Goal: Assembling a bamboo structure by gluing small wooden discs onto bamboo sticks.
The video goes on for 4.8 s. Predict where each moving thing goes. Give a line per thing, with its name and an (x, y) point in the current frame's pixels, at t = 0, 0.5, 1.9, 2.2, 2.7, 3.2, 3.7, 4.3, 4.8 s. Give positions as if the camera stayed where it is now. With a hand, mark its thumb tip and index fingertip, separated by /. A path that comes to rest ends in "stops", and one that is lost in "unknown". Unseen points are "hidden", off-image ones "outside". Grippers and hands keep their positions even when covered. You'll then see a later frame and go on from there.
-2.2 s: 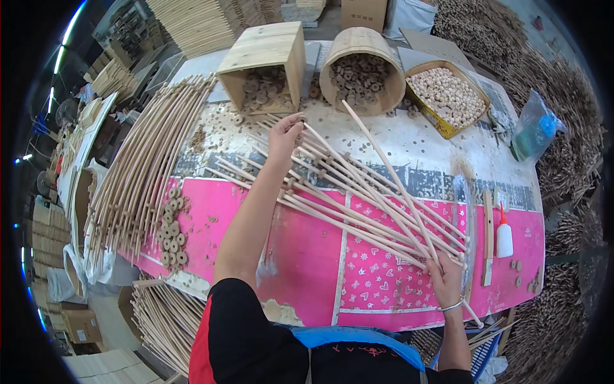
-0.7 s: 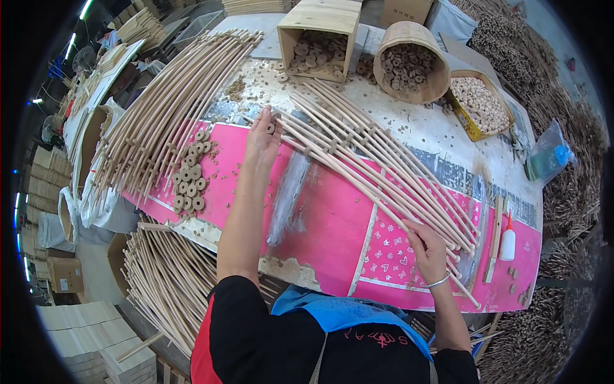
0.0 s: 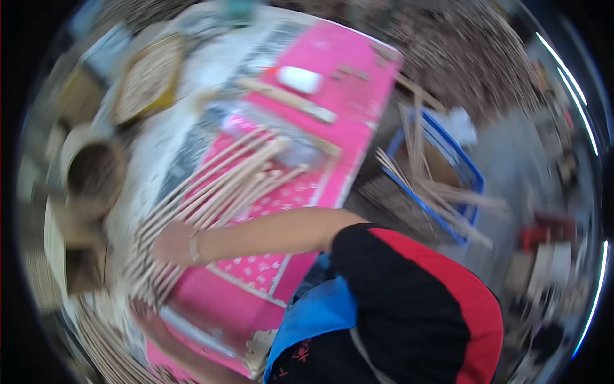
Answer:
bunch of ball-tipped bamboo sticks: (203, 209) (202, 203) (197, 216) (186, 228) (182, 218) (192, 223) (207, 207) (219, 207) (229, 208)
left hand: (130, 306)/(131, 296) (152, 271)/(141, 258) (218, 251)/(214, 238) (180, 220)/(179, 210) (148, 181)/(125, 174) (171, 238)/(149, 220) (165, 238)/(149, 215) (168, 251)/(162, 230) (178, 254)/(178, 244)
right hand: (170, 254)/(171, 254) (201, 252)/(200, 247) (281, 244)/(274, 242) (288, 241)/(283, 241) (295, 230)/(289, 226) (250, 219)/(221, 195) (247, 195)/(220, 187) (276, 176)/(254, 176) (271, 178)/(261, 168)

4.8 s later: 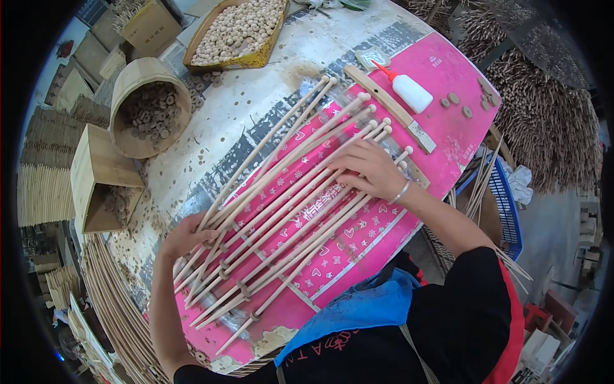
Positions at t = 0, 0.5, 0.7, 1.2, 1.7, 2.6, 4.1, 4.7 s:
bunch of ball-tipped bamboo sticks: (286, 200) (270, 196) (273, 196) (280, 199) (277, 195) (277, 200) (275, 189) (278, 185)
left hand: (216, 232)/(218, 221) (206, 218)/(200, 180) (215, 216)/(208, 182) (215, 227)/(220, 202) (207, 206)/(212, 184) (208, 206)/(210, 188) (210, 199)/(208, 190) (212, 201)/(213, 189)
right hand: (342, 184)/(334, 170) (313, 144)/(301, 128) (294, 127)/(276, 114) (311, 151)/(303, 143) (298, 132)/(294, 119) (322, 95)/(320, 82) (328, 95)/(310, 84) (343, 92)/(339, 78)

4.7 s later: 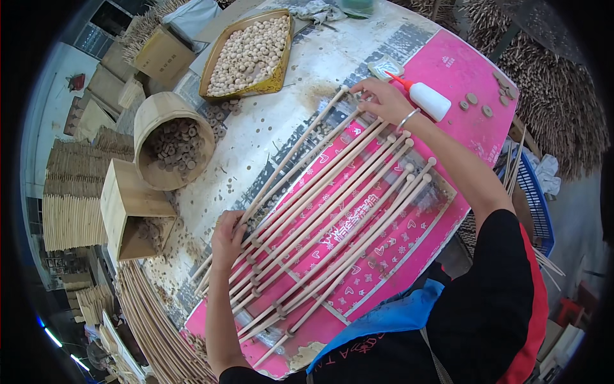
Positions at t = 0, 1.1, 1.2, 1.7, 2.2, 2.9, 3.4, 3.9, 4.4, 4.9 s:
bunch of ball-tipped bamboo sticks: (307, 206) (310, 214) (312, 212) (318, 203) (317, 205) (318, 206) (318, 205) (320, 211) (316, 218) (326, 217)
left hand: (243, 227)/(243, 215) (242, 215)/(244, 207) (241, 215)/(244, 204) (238, 213)/(251, 194) (243, 217)/(253, 198) (240, 220)/(250, 203) (249, 218)/(252, 196) (262, 242)/(254, 221) (317, 290)/(311, 270) (329, 279)/(326, 259)
right hand: (361, 107)/(355, 93) (345, 116)/(341, 113) (354, 109)/(348, 105) (395, 133)/(394, 131) (380, 123)/(372, 118) (382, 105)/(383, 105) (400, 109)/(398, 105) (415, 131)/(411, 126) (419, 186)/(413, 173) (430, 184)/(423, 177)

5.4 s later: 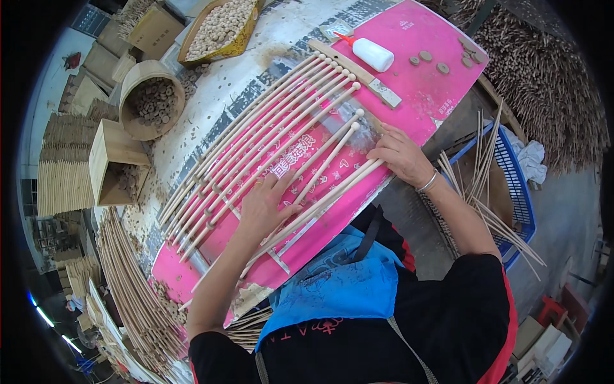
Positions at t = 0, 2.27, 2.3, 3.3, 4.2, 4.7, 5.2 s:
white glue bottle with red nozzle: (370, 54) (370, 54) (370, 54) (370, 54) (342, 56) (335, 58) (336, 61)
bunch of ball-tipped bamboo sticks: (261, 146) (277, 136) (276, 137) (277, 142) (272, 146) hidden hidden
ball-tipped bamboo stick: (302, 219) (320, 217) (321, 215) (287, 190) stops
left hand: (295, 205)/(289, 173) (298, 172)/(312, 148) (299, 171)/(312, 147) (260, 111)/(241, 93) (275, 111)/(258, 95) unknown
right hand: (381, 158)/(372, 154) (370, 143)/(369, 135) (368, 141)/(368, 134) (380, 85)/(383, 67) (347, 62)/(349, 43) (339, 62)/(341, 45) (340, 65)/(343, 48)

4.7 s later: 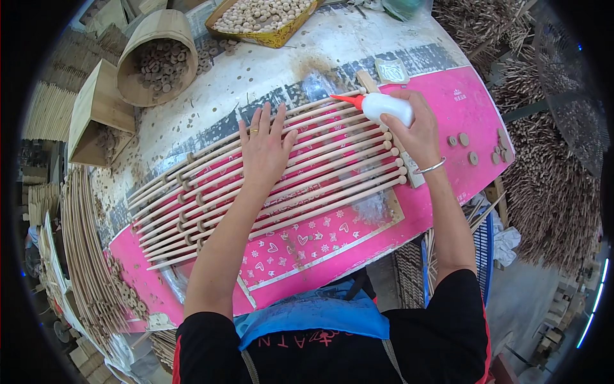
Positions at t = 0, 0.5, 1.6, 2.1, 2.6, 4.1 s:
white glue bottle with red nozzle: (385, 109) (383, 112) (390, 129) (397, 138) (401, 147) (406, 175)
right hand: (386, 116)/(396, 98) (385, 118)/(396, 101) (392, 134)/(403, 118) (398, 144)/(409, 128) (402, 153)/(413, 137) (406, 180)/(419, 164)

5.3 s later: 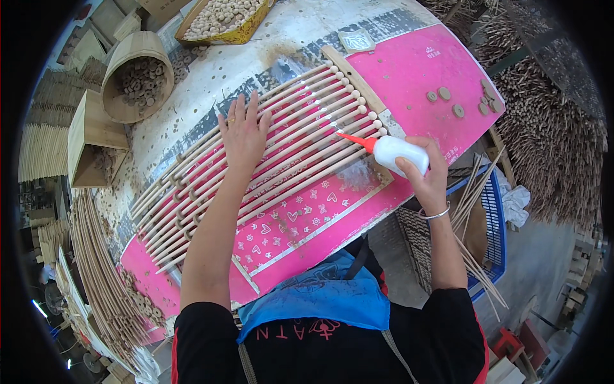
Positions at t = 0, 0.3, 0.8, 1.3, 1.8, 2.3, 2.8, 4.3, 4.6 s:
white glue bottle with red nozzle: (398, 155) (403, 162) (407, 170) (411, 179) (413, 163) (394, 70) (397, 78) stops
bunch of ball-tipped bamboo sticks: (259, 156) (260, 157) (260, 156) (261, 156) (258, 156) (255, 156) (237, 166) stops
ball-tipped bamboo stick: (269, 204) (269, 204) (269, 204) (269, 204) (269, 204) (269, 204) (269, 204) (264, 225) (267, 228)
right hand: (399, 160)/(410, 143) (403, 168)/(414, 151) (407, 176)/(419, 160) (410, 184)/(422, 168) (417, 163)/(426, 146) (392, 73)/(410, 62) (380, 176)/(377, 166) (302, 206)/(293, 192) (317, 201)/(309, 188)

